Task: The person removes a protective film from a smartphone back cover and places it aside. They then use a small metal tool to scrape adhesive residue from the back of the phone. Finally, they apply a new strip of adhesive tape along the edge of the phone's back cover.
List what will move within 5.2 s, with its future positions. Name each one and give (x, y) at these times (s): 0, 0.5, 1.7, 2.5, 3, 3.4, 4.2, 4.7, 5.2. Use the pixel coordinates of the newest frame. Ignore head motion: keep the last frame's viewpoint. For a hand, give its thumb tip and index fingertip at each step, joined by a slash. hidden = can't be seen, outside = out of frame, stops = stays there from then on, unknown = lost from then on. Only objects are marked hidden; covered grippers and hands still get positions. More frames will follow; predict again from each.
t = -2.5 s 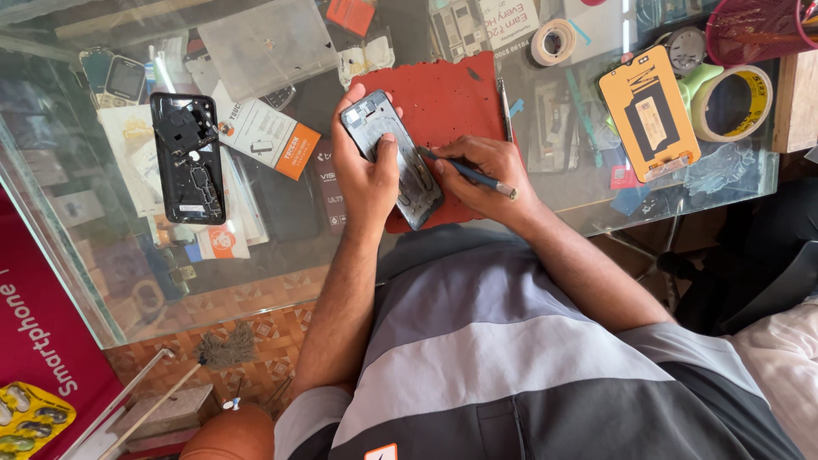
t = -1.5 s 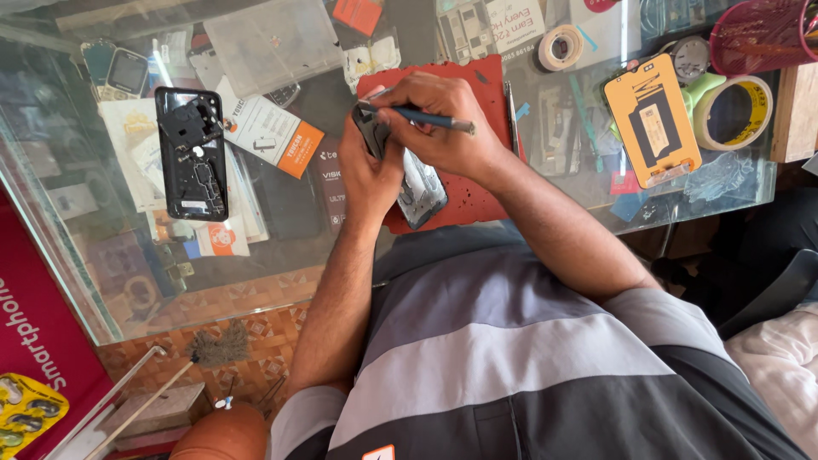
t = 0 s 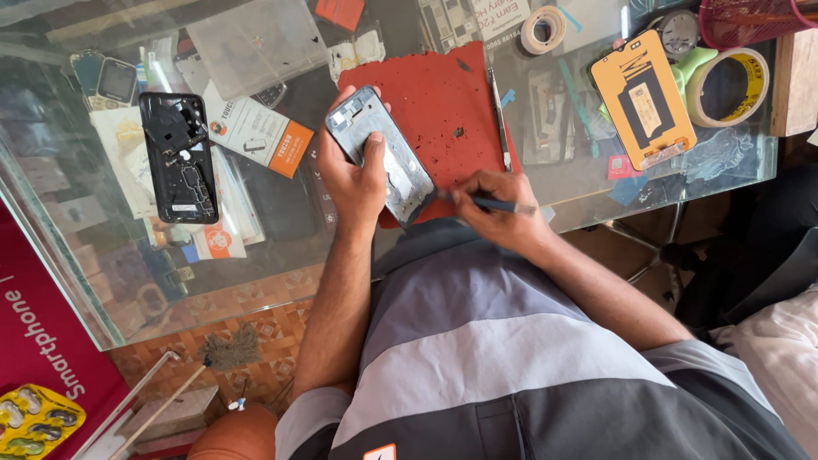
gray phone chassis: (382, 155) (378, 161) (381, 158) (371, 160) (371, 195) (446, 164) (435, 196) (447, 189) (450, 183)
blue-handled craft knife: (488, 203) (489, 204) (483, 215) (498, 175) (508, 183) (543, 119) (508, 136) (508, 142) (496, 131)
left hand: (375, 134)/(351, 90) (371, 147)/(337, 108) (376, 144)/(343, 104) (362, 147)/(319, 114) (349, 189)/(278, 155) (337, 198)/(364, 179) (417, 157)/(461, 156) (431, 155)/(444, 137) (431, 145)/(434, 139)
right hand: (459, 191)/(463, 195) (457, 195)/(459, 192) (454, 204)/(449, 196) (471, 164)/(459, 153) (460, 179)/(455, 174) (496, 106)/(489, 102) (458, 134)/(451, 128) (464, 136)/(460, 130) (459, 128)/(450, 125)

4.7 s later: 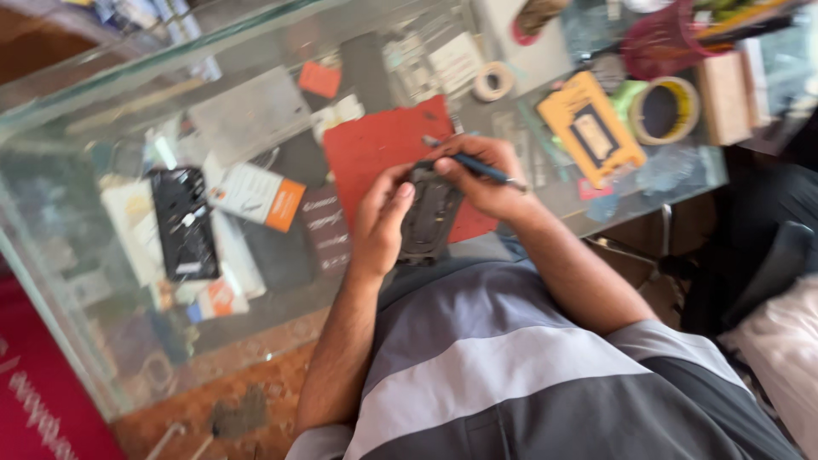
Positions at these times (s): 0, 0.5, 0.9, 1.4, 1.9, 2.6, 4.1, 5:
gray phone chassis: (428, 215) (431, 208) (426, 212) (416, 209) (415, 212) (412, 211) (401, 212) (399, 208)
blue-handled craft knife: (479, 166) (467, 157) (461, 161) (456, 160) (458, 154) (454, 158) (434, 160) (449, 164)
left hand: (409, 185)/(420, 167) (409, 176)/(412, 170) (406, 180)/(400, 164) (397, 185)/(392, 171) (395, 188)/(388, 170) (390, 184)/(385, 176) (382, 179)/(375, 166) (383, 176)/(374, 162)
right hand: (439, 165)/(435, 160) (433, 158)/(425, 156) (428, 161)/(420, 159) (417, 156)/(414, 154) (418, 153)/(411, 152) (415, 157)/(407, 155) (414, 161)/(406, 150) (430, 173)/(424, 168)

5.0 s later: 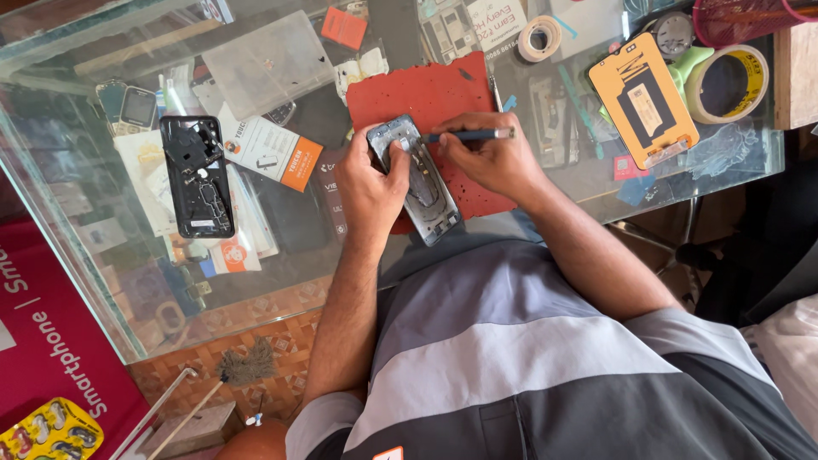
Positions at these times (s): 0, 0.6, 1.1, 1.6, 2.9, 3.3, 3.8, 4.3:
gray phone chassis: (414, 179) (414, 170) (404, 170) (396, 162) (419, 170) (421, 168) (411, 169) (419, 148)
blue-handled craft knife: (469, 134) (510, 244) (660, 131) outside hidden hidden hidden hidden
yellow glue tube: outside outside outside outside outside outside (480, 170) (489, 177)
left hand: (398, 143)/(389, 128) (391, 140)/(382, 123) (392, 136)/(378, 124) (367, 124)/(369, 124) (385, 125)/(389, 119) (409, 135)/(402, 131) (403, 142)/(365, 116) (470, 169)/(469, 135)
right hand: (448, 143)/(442, 137) (476, 242)/(471, 230) (646, 130)/(657, 109) outside outside outside (486, 172)/(478, 141) (490, 173)/(496, 151)

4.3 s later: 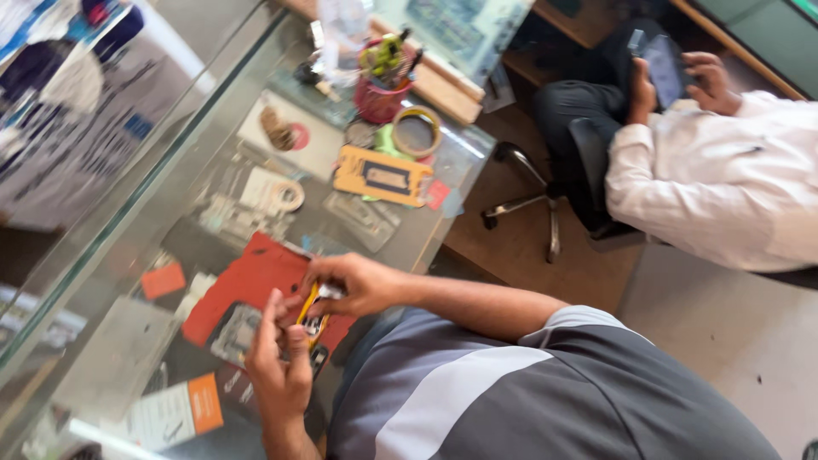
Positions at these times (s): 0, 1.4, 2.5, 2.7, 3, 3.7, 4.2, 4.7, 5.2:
yellow glue tube: (313, 310) (291, 341) (304, 379) (306, 377) (294, 378) (294, 352) (296, 347) (290, 286) (290, 225)
small white glue cap: hidden (276, 318) hidden hidden (276, 353) (272, 399) (239, 404) (207, 409) (176, 414)
metal tweezers: (270, 273) (270, 273) (270, 273) (270, 273) (270, 273) (270, 273) (270, 273) (270, 273) (289, 229)
left hand: (291, 321)/(275, 295) (291, 341)/(288, 326) (295, 349)/(288, 352) (289, 348)/(287, 348) (275, 353)/(271, 344) (306, 378)/(270, 359) (262, 370)/(276, 381) (171, 402)/(181, 416) (255, 315)/(190, 338)
right hand: (312, 307)/(303, 289) (309, 312)/(306, 310) (311, 342)/(304, 339) (310, 343)/(305, 340) (319, 349)/(287, 345) (310, 327)/(297, 339) (308, 331)/(286, 338) (311, 276)/(287, 280) (308, 215)/(292, 207)

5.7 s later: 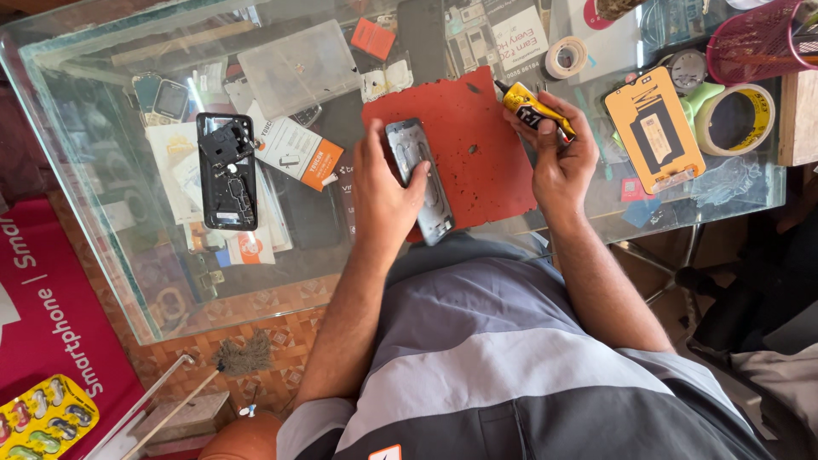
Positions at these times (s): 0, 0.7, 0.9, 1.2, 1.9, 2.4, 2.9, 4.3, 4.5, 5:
yellow glue tube: (534, 110) (461, 142) (455, 145) (452, 146) (452, 145) (452, 146) (452, 145) (454, 150) (455, 151) (461, 144)
left hand: (424, 163)/(377, 121) (410, 161)/(401, 128) (410, 163)/(402, 129) (410, 163)/(402, 130) (410, 164)/(402, 131) (410, 163)/(402, 131) (410, 162)/(402, 130) (410, 161)/(401, 127) (410, 160)/(401, 126) (393, 140)/(389, 103)
right hand: (543, 119)/(539, 99) (470, 149)/(458, 122) (466, 151)/(452, 125) (466, 153)/(448, 127) (467, 155)/(448, 128) (474, 161)/(449, 127) (480, 169)/(450, 129) (479, 172)/(453, 134) (479, 170)/(454, 135) (475, 160)/(459, 126)

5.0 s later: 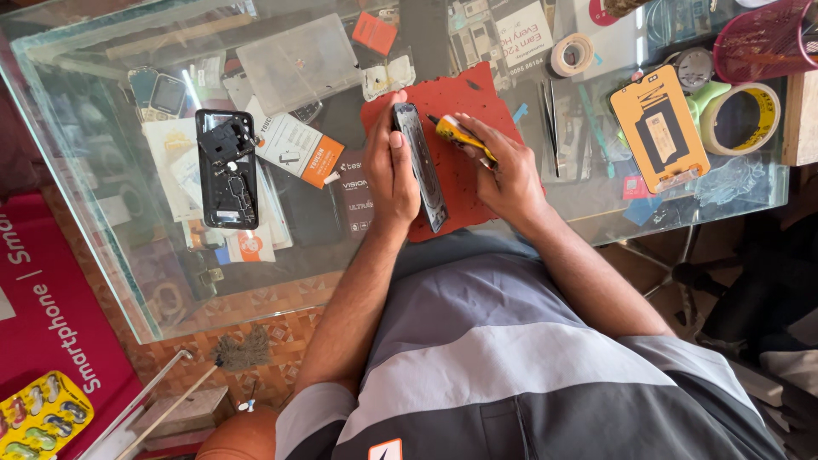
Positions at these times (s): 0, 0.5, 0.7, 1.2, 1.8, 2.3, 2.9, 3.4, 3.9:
yellow glue tube: (465, 138) (456, 138) (455, 139) (455, 141) (457, 149) (458, 152) (456, 149) (460, 156) (464, 166)
right hand: (479, 155)/(464, 120) (484, 163)/(454, 117) (484, 164)/(454, 118) (482, 166)/(454, 122) (484, 175)/(455, 131) (484, 174)/(456, 133) (485, 174)/(453, 131) (487, 179)/(457, 137) (489, 187)/(462, 149)

